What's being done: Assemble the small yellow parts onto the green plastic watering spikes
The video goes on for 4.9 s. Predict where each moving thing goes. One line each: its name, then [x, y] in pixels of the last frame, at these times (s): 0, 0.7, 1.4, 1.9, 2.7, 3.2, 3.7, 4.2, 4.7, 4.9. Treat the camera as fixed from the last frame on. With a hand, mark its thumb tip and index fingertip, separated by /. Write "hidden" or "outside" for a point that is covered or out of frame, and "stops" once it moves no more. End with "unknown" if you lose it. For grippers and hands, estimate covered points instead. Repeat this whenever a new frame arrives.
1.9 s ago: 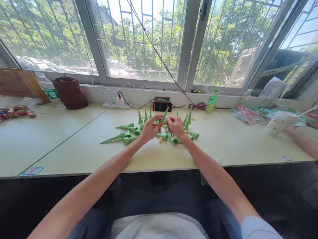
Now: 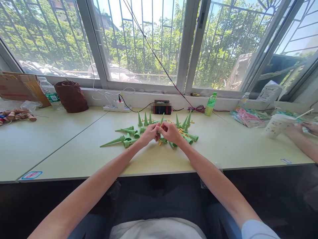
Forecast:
left hand: [163, 123]/[160, 131] [163, 123]/[161, 131] [163, 127]/[161, 129] stops
right hand: [157, 127]/[163, 132] [157, 127]/[162, 132] [169, 123]/[169, 126] [171, 125]/[170, 127] [174, 127]/[170, 127] [175, 131]/[171, 129] [174, 131]/[171, 130] [172, 129]/[170, 128] [178, 130]/[174, 127] [178, 130]/[174, 127]

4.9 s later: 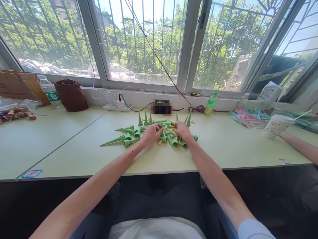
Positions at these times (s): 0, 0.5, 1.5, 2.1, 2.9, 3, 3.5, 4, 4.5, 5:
small yellow plastic part: hidden hidden hidden hidden hidden hidden [170, 130] [168, 122] stops
right hand: [178, 130]/[174, 127] [178, 131]/[175, 127] [171, 126]/[171, 125] [174, 123]/[173, 123] [172, 134]/[171, 132] [172, 135]/[171, 132] [172, 133]/[170, 131] [168, 125]/[168, 124] [169, 122]/[168, 122] [169, 122]/[168, 123]

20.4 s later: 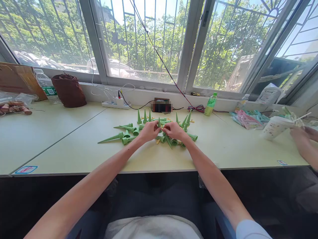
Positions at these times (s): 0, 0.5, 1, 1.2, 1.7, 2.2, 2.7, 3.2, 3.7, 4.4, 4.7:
right hand: [163, 129]/[165, 134] [163, 129]/[166, 134] [163, 131]/[166, 134] [164, 130]/[165, 132] [163, 127]/[166, 132] [164, 127]/[165, 128] [163, 126]/[164, 126] [164, 125]/[166, 129] [163, 126]/[166, 128] [162, 128]/[165, 132] [162, 129]/[165, 132]

